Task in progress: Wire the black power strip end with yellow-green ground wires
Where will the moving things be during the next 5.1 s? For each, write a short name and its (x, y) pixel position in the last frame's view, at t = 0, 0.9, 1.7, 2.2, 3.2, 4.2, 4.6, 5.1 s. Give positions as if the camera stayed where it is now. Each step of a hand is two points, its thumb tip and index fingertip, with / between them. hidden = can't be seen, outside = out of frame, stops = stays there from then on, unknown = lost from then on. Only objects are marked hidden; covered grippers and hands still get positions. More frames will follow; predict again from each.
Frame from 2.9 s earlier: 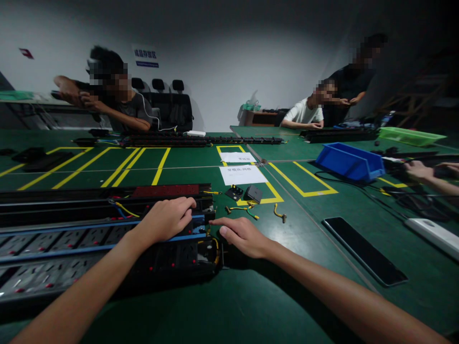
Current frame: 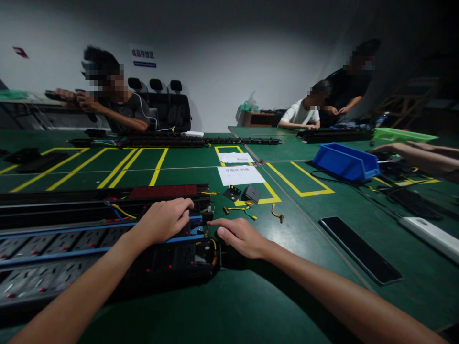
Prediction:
short yellow-green ground wire: (239, 208) (239, 208) (239, 208) (237, 209) (231, 210) stops
right hand: (217, 230)/(208, 226) (217, 230)/(208, 227) (245, 203)/(243, 205) (250, 207)/(245, 205) (242, 211)/(238, 209) (242, 207)/(238, 205) (243, 205)/(237, 205) (234, 212)/(229, 207)

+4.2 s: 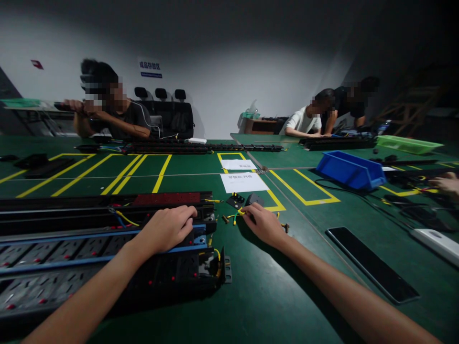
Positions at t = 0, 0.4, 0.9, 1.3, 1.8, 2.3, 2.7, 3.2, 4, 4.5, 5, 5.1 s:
short yellow-green ground wire: (235, 216) (237, 216) (234, 217) (234, 224) (234, 222) (235, 220) (235, 219) (244, 221) (237, 222) (234, 223) stops
right hand: (246, 215)/(242, 213) (247, 213)/(241, 213) (238, 221)/(233, 215) (232, 225)/(228, 224) (232, 228)/(227, 228) (231, 225)/(227, 227) (239, 211)/(235, 209) (252, 213)/(250, 219) (247, 225)/(239, 223) (245, 228)/(238, 220) (243, 228)/(238, 228) (243, 226)/(237, 227)

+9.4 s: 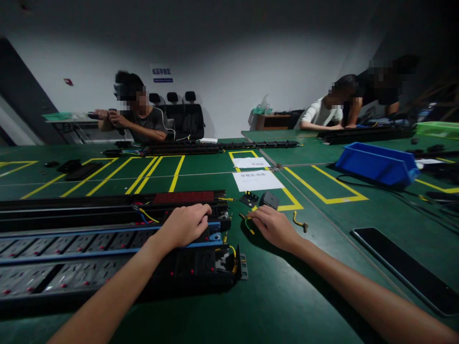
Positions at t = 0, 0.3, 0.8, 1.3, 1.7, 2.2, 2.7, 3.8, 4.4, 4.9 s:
short yellow-green ground wire: (247, 220) (245, 221) (245, 221) (246, 220) (247, 218) (221, 215) (216, 217) (199, 207) (204, 204) (203, 203)
left hand: (206, 218)/(209, 216) (205, 218)/(209, 217) (205, 219)/(209, 217) (205, 219)/(209, 217) (205, 220)/(208, 219) (220, 235)/(215, 221) (215, 217)/(212, 218) (196, 208)/(201, 204) (203, 203)/(201, 201) (200, 200)/(198, 199)
right hand: (255, 218)/(249, 220) (254, 218)/(248, 220) (254, 218)/(248, 220) (254, 219)/(248, 220) (255, 215)/(248, 214) (230, 217)/(229, 219) (229, 227)/(226, 227) (236, 220)/(233, 222) stops

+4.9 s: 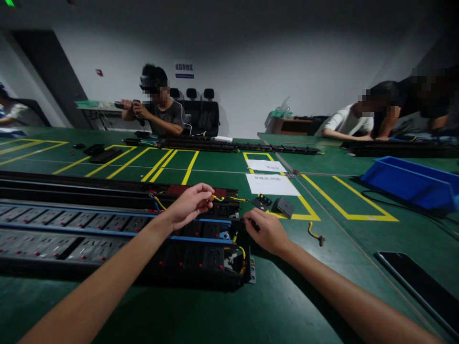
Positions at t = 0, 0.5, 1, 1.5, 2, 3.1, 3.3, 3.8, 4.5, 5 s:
left hand: (214, 195)/(211, 193) (217, 195)/(213, 197) (215, 199)/(209, 200) (210, 202)/(208, 202) (207, 199)/(205, 200) (206, 200)/(205, 201) (207, 201)/(205, 202) (207, 201)/(206, 204) (212, 199)/(211, 200) (220, 203)/(219, 202)

